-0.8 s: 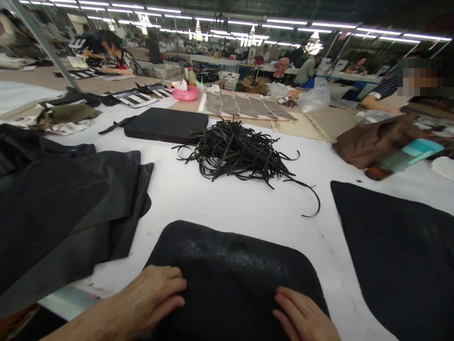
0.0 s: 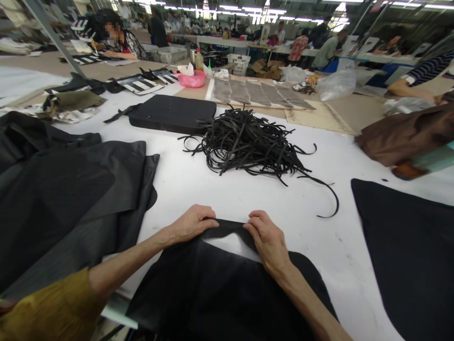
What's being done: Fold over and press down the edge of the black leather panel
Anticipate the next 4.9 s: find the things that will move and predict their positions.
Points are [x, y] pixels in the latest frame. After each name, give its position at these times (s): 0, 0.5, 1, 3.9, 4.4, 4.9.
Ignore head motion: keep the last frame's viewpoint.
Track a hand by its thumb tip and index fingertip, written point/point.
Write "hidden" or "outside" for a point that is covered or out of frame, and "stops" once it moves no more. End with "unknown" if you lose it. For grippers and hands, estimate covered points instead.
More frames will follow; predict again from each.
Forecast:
black leather panel with a slit: [228, 289] [232, 299] [233, 297] [244, 276] [244, 272] [235, 274]
right hand: [247, 223]/[246, 230] [274, 248]/[277, 256] [288, 245]/[288, 253] [327, 282]/[304, 250] [330, 282]/[312, 260] [336, 274]/[312, 257]

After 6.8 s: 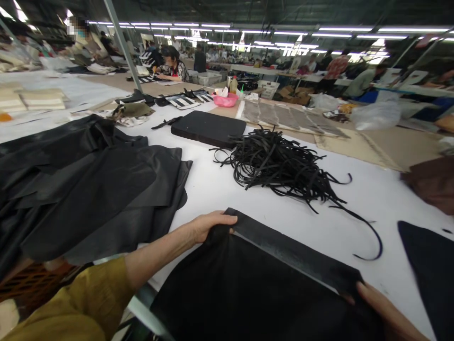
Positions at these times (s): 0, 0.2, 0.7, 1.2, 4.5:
black leather panel with a slit: [259, 294] [258, 287] [254, 273] [261, 282] [278, 281]
left hand: [237, 222]/[239, 227] [231, 223]/[234, 220] [214, 208]/[224, 202] [212, 247]/[235, 228] [269, 288]/[288, 286]
right hand: [346, 277]/[337, 282] [337, 271]/[327, 271] [332, 269]/[318, 257] unknown

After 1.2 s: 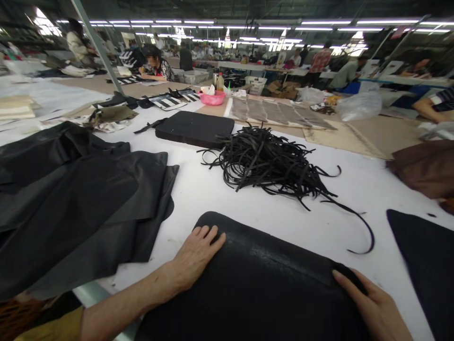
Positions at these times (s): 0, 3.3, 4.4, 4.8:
black leather panel with a slit: [255, 292] [270, 294] [264, 317] [262, 315]
left hand: [202, 258]/[226, 234] [261, 303]/[281, 299] [227, 248]/[215, 256] [221, 241]/[214, 247]

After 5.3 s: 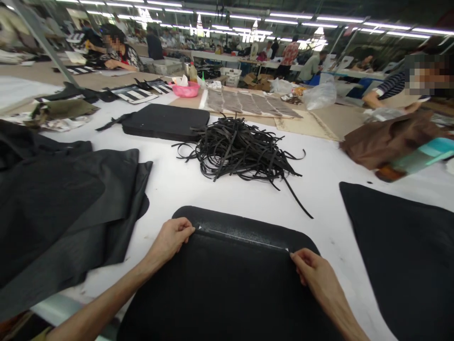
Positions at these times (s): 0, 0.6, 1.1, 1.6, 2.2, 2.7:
left hand: [196, 227]/[192, 235] [194, 230]/[192, 235] [193, 229]/[193, 233] [194, 241]/[206, 239] [200, 249]/[228, 238] [201, 247]/[231, 240]

